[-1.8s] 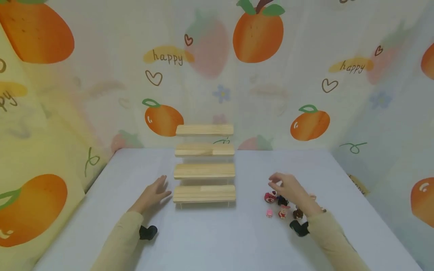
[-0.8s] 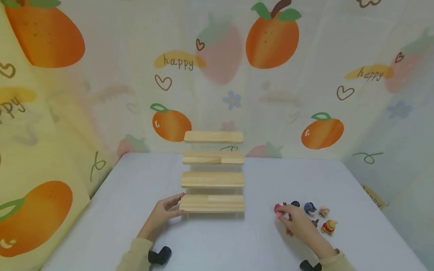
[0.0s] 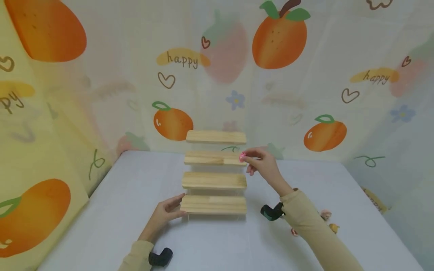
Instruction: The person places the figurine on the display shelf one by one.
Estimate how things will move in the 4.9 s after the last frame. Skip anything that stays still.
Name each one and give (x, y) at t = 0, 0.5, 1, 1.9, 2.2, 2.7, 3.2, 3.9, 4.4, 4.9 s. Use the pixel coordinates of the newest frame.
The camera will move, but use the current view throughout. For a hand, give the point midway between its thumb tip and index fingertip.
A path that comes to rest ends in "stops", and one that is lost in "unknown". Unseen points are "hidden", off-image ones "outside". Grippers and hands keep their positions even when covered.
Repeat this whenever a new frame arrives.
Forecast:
small pink figurine: (242, 157) (205, 132) (197, 134) stops
Piglet figurine: (294, 232) (294, 232) (294, 232) (294, 232) (294, 232) (294, 232) (294, 232) (296, 229) (294, 218) (281, 189)
right hand: (238, 155) (201, 131) (193, 131) (198, 135) (219, 155) (277, 197) (295, 223) (290, 225) (287, 211) (279, 186)

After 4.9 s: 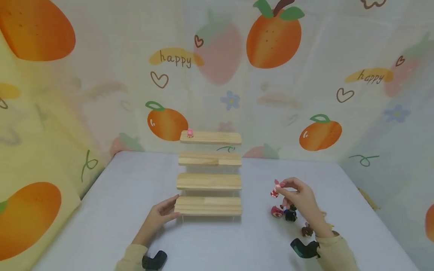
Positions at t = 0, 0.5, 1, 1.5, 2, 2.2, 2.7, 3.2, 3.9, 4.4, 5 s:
Piglet figurine: (276, 190) (254, 163) (243, 151) (233, 143) (225, 142) (223, 140) (212, 137) (206, 134) (203, 131) stops
right hand: (274, 186) (250, 158) (240, 145) (232, 137) (222, 136) (221, 134) (210, 131) (202, 129) stops

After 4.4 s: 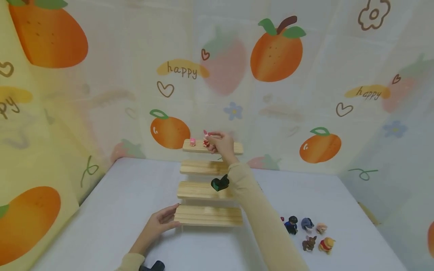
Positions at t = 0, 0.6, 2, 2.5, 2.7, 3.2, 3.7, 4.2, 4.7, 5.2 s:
brown kangaroo figurine: (309, 243) (309, 243) (309, 243) (309, 243) (309, 243) (309, 243) (310, 242) (309, 243) (310, 234) (303, 222)
right hand: (203, 134) (204, 135) (281, 179) (295, 207) (302, 216) (303, 228) (305, 235) (304, 235) (304, 225) (301, 215)

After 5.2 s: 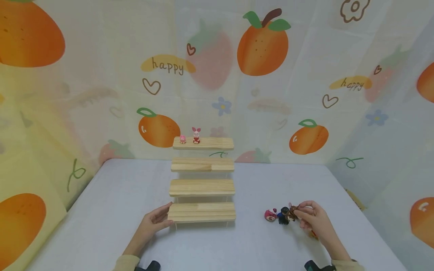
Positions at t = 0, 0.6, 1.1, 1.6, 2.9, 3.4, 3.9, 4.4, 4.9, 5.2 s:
brown kangaroo figurine: (293, 213) (277, 201) (261, 187) (251, 175) (233, 155) (225, 145) (217, 138) (211, 140) stops
right hand: (292, 207) (277, 195) (262, 181) (252, 170) (234, 149) (225, 138) (218, 133) (210, 133) stops

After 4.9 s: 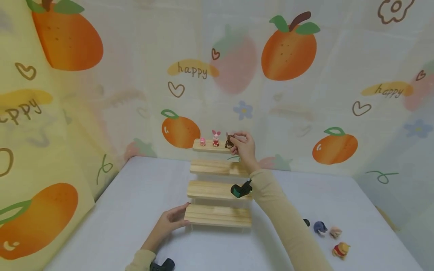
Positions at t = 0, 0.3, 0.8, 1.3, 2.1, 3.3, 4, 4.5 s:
Winnie the Pooh figurine: (340, 250) (340, 250) (340, 250) (340, 250) (340, 250) (343, 248) (281, 181) (251, 146)
right hand: (229, 136) (233, 136) (267, 156) (303, 192) (340, 227) (336, 245) (278, 176) (250, 142)

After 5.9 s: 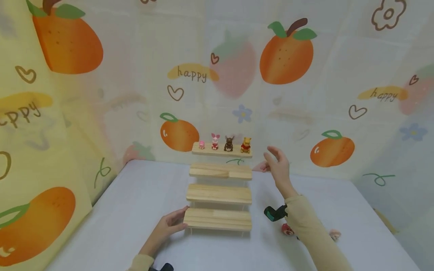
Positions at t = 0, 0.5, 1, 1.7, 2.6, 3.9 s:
magenta bear figurine: (287, 229) (287, 229) (287, 229) (286, 228) (271, 208) (241, 189)
right hand: (262, 151) (278, 206) (285, 226) (281, 226) (269, 205) (239, 184)

